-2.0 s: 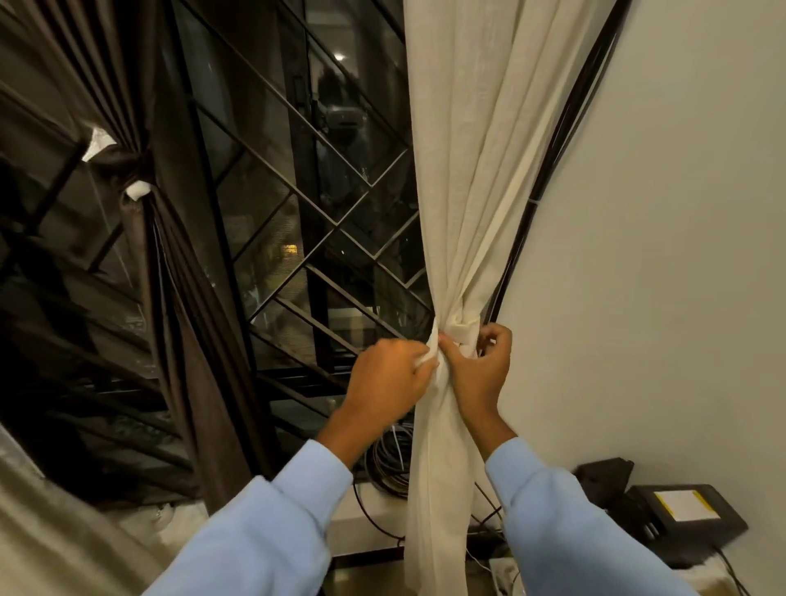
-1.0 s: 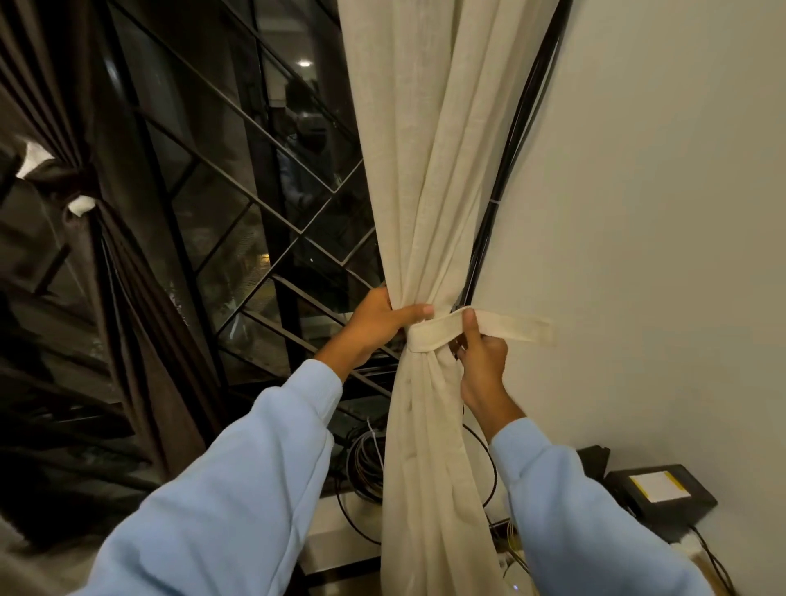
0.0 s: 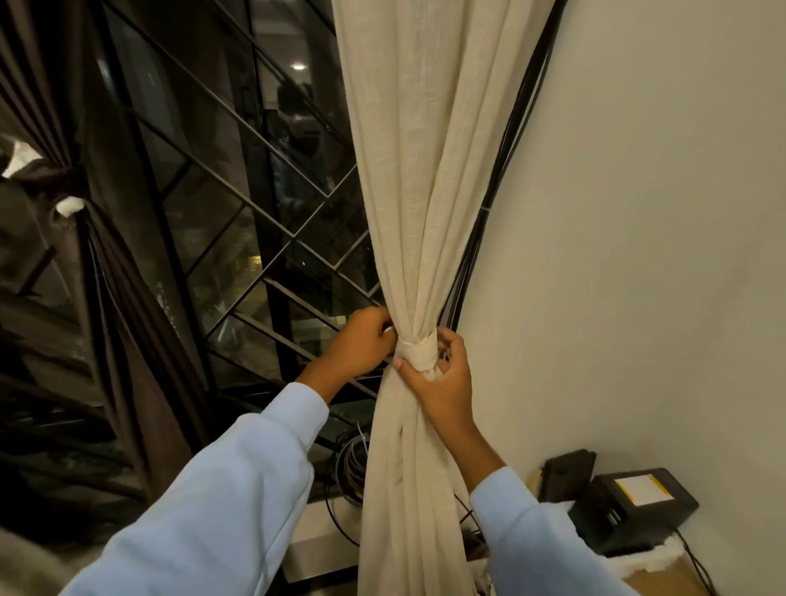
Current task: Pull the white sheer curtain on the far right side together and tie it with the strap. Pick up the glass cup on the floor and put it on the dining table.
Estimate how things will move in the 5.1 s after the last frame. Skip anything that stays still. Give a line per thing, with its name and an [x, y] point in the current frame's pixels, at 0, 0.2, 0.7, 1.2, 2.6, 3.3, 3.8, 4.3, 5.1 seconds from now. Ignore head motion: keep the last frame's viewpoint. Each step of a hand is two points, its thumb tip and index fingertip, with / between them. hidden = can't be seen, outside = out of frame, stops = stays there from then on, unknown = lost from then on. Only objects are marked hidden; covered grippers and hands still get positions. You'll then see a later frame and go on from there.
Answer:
white sheer curtain: [418, 295] [420, 288] [415, 290] [423, 290] [403, 286] [419, 277] [404, 301] [400, 307] [400, 307]
white fabric strap: [418, 351] [418, 341] [419, 353] [423, 338] [393, 333] [413, 319] [400, 327] stops
left hand: [397, 326]/[403, 326] [393, 333]/[381, 355] [409, 316]/[405, 341] [424, 336]/[424, 332] [385, 315]/[391, 319] [394, 344]/[401, 353] [384, 450]/[377, 422] [317, 564]/[312, 530] outside
right hand: [394, 366]/[430, 331] [405, 344]/[441, 336] [418, 350]/[417, 337] [438, 335]/[432, 324] [409, 324]/[410, 312] [411, 358]/[418, 368] [401, 441]/[416, 422] [351, 538]/[355, 507] outside

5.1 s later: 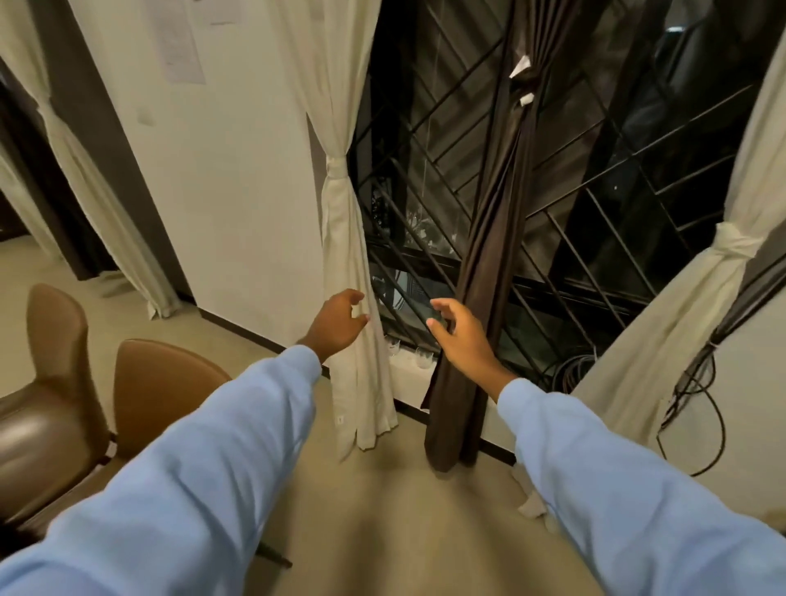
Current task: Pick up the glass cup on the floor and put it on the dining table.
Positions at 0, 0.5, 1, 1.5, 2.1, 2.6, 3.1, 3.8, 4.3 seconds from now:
clear glass cup: [392, 345] [392, 345] [392, 345] [392, 345] [392, 344] [391, 352] [402, 329] [344, 302] [180, 345]
left hand: [367, 315]/[360, 295] [385, 305]/[377, 290] [398, 315]/[393, 308] [389, 335]/[379, 329] [395, 349]/[386, 338] [395, 358]/[388, 349] [398, 347]/[395, 330] [358, 317]/[333, 298] [208, 355]/[161, 337]
right hand: [428, 321]/[431, 302] [414, 323]/[426, 297] [405, 317]/[418, 304] [393, 337]/[399, 332] [398, 358]/[402, 352] [394, 364]/[399, 351] [405, 346]/[409, 328] [358, 323]/[350, 300] [207, 364]/[193, 334]

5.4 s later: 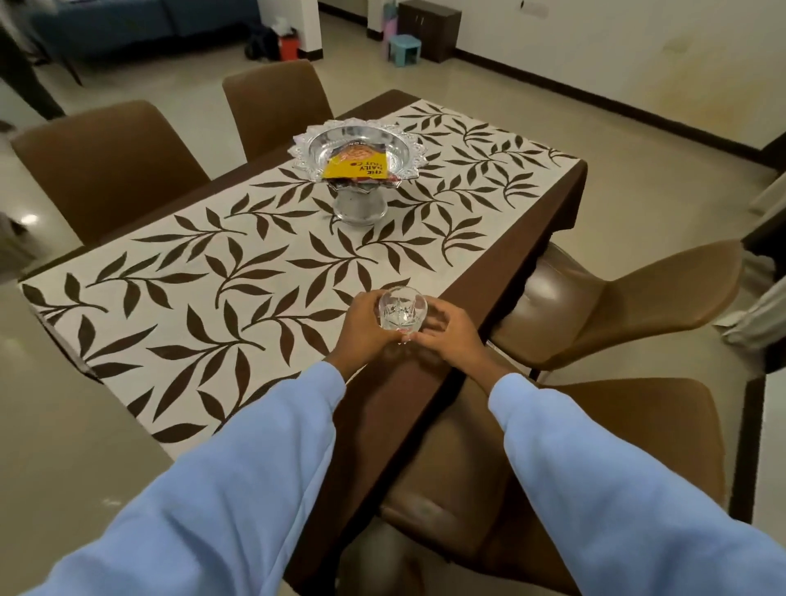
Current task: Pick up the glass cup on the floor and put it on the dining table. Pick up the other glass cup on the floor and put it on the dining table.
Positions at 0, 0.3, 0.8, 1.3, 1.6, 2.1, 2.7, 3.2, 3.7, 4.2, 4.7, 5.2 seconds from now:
clear glass cup: [402, 312] [400, 309] [364, 328] [358, 344] stops
left hand: [410, 336]/[391, 297] [410, 332]/[392, 294] [374, 338]/[357, 307] [364, 366]/[352, 329] [363, 362]/[347, 316] [456, 362]/[470, 333] outside outside outside outside outside outside
right hand: [407, 342]/[417, 301] [404, 339]/[414, 302] [364, 351]/[379, 317] [360, 370]/[373, 335] [364, 370]/[381, 333] [454, 371]/[469, 346] outside outside outside outside outside outside

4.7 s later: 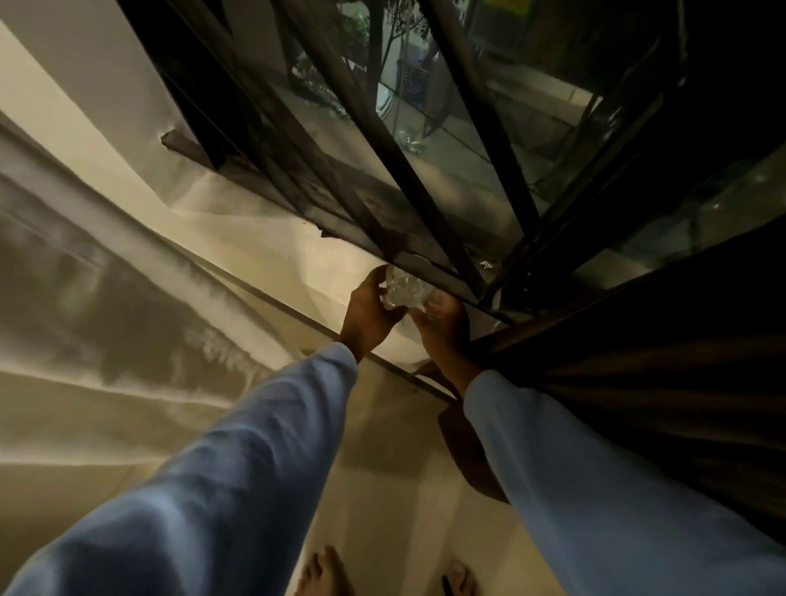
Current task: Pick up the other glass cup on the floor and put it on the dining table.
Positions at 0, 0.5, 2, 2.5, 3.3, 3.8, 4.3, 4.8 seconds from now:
clear glass cup: [407, 285] [341, 326] hidden hidden hidden hidden hidden hidden
left hand: [406, 304]/[389, 274] [369, 369]/[346, 318] unknown
right hand: [413, 309]/[424, 300] [365, 362]/[383, 326] unknown

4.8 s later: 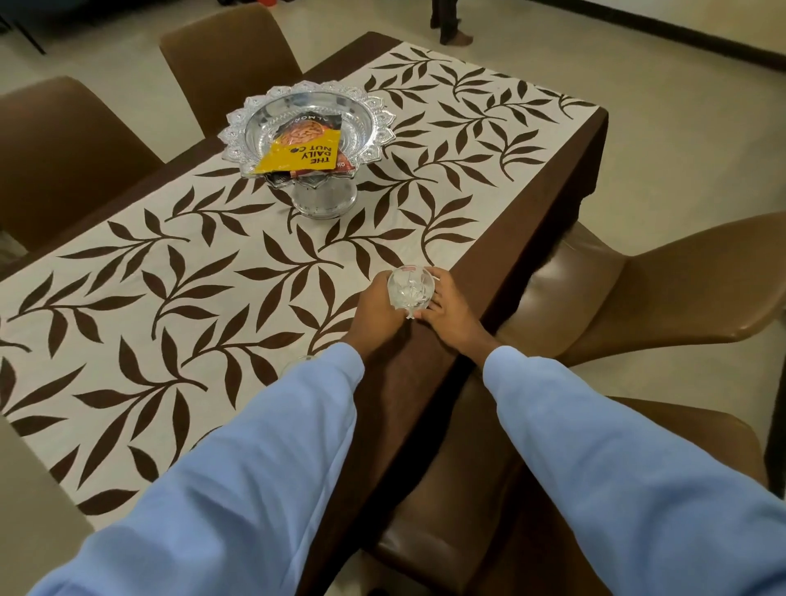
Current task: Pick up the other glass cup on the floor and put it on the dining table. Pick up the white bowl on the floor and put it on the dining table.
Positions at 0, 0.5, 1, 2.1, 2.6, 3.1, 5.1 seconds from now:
clear glass cup: [410, 289] [424, 272] [470, 231] [489, 201] [489, 208] stops
left hand: [417, 294]/[403, 275] [432, 283]/[418, 259] [475, 251]/[468, 217] [488, 229]/[462, 191] [554, 302]/[557, 284] outside unknown
right hand: [413, 316]/[421, 272] [425, 296]/[436, 255] [475, 251]/[490, 215] [498, 218]/[515, 194] [550, 306]/[571, 283] outside outside

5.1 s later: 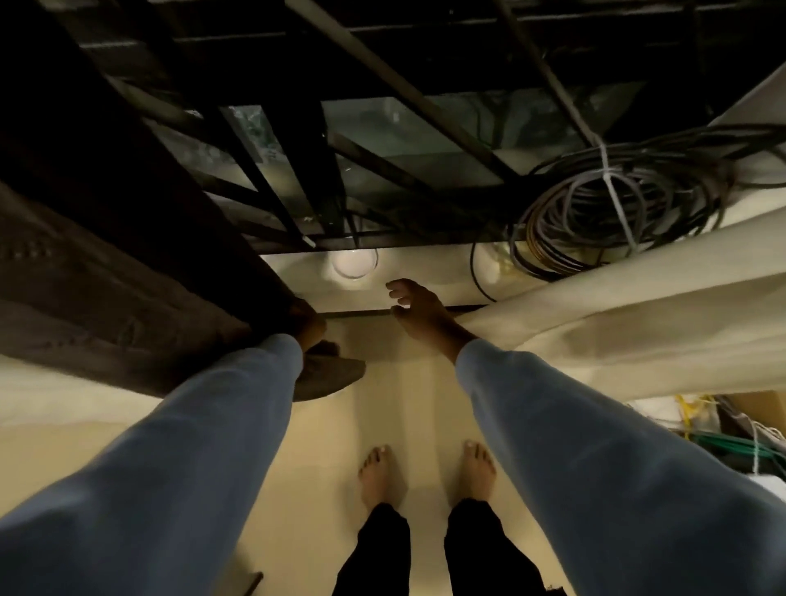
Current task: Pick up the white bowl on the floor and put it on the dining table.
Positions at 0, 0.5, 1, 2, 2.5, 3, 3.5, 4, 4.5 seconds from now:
small white bowl: [354, 262] [354, 262] [356, 270] outside outside hidden hidden hidden hidden

